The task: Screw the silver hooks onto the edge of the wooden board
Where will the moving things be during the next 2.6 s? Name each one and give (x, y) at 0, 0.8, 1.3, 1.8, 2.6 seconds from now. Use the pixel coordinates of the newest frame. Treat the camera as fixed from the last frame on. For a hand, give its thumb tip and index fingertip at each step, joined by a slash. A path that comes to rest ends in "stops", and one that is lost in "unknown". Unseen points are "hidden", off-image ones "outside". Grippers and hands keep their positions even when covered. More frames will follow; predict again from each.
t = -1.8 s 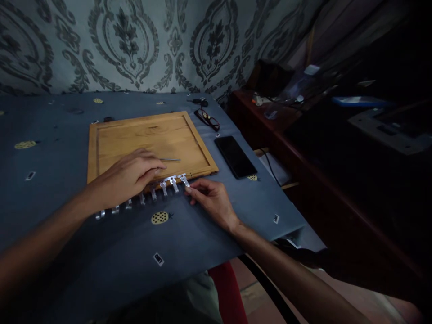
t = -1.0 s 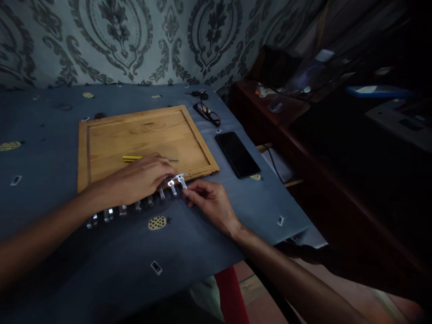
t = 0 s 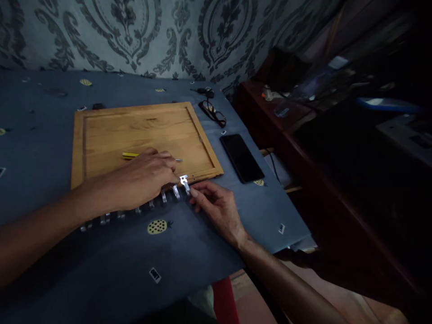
silver hook rail: (143, 205) (176, 192) stops
left hand: (169, 179)/(176, 190) (173, 182)/(174, 189) (173, 188)/(176, 189) (173, 188)/(175, 190) (170, 184)/(175, 190)

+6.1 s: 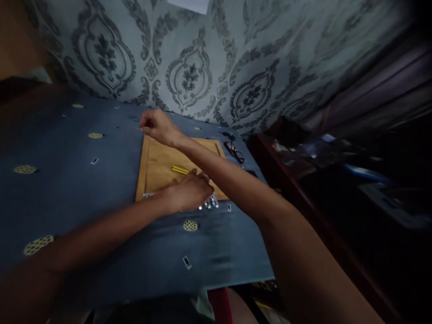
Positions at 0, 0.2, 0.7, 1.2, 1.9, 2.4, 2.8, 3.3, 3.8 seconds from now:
right hand: (141, 129)/(141, 131) (184, 145)/(190, 146) (219, 194)/(222, 197) (211, 194)/(216, 196) (211, 194)/(216, 192) (209, 194)/(215, 195) (209, 195)/(215, 194) (213, 187)/(216, 194) (214, 193)/(215, 196)

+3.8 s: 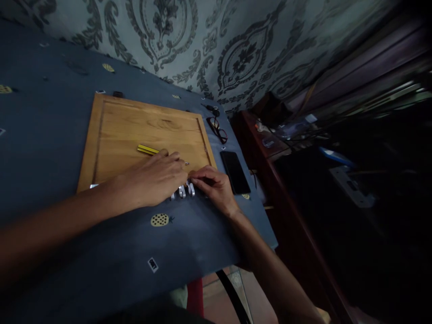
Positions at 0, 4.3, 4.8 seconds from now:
yellow and black screwdriver: (153, 151) (221, 156) (220, 155)
right hand: (189, 179)/(190, 181) (207, 158)/(218, 157) (202, 161)/(217, 158)

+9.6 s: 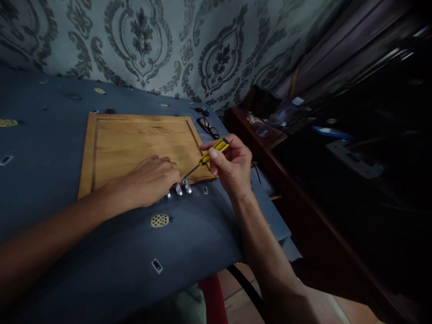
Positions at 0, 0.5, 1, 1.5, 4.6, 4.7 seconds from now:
yellow and black screwdriver: (209, 155) (209, 156) (209, 157) (209, 158) (226, 152) (218, 161)
right hand: (208, 148)/(215, 152) (209, 148)/(217, 151) (208, 151)/(214, 152) (200, 156)/(210, 155) (223, 141)/(214, 153) (210, 153)/(205, 166)

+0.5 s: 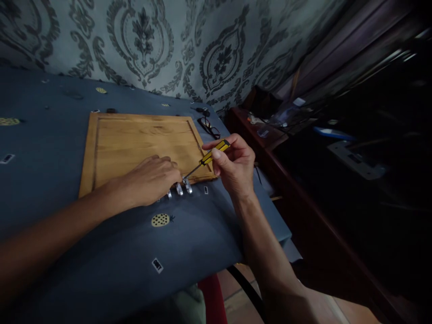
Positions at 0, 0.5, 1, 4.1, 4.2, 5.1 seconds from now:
yellow and black screwdriver: (210, 156) (209, 156) (210, 158) (227, 152) (219, 161) (220, 168)
right hand: (210, 148)/(218, 151) (209, 150)/(215, 152) (201, 156)/(211, 155) (224, 141)/(215, 153) (211, 152)/(206, 166) (211, 160)/(207, 171)

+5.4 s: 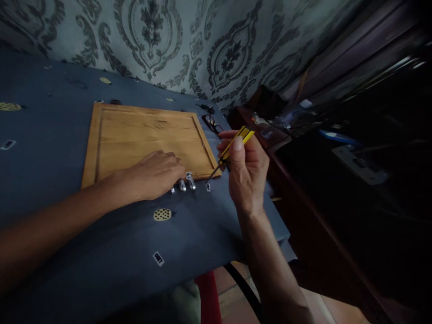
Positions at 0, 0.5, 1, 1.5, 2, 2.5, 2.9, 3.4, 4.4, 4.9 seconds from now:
yellow and black screwdriver: (229, 151) (215, 156) (213, 155) (209, 150) (207, 152) (205, 150) (197, 155) (200, 158) (201, 162) (210, 154)
right hand: (236, 135)/(219, 140) (221, 147)/(211, 153) (205, 146)/(206, 156) (194, 143)/(207, 156) (203, 138)/(203, 136) (210, 117)/(202, 144) (202, 100)/(187, 129) (238, 103)/(201, 131) (272, 72)/(214, 124) (184, 147)/(187, 148)

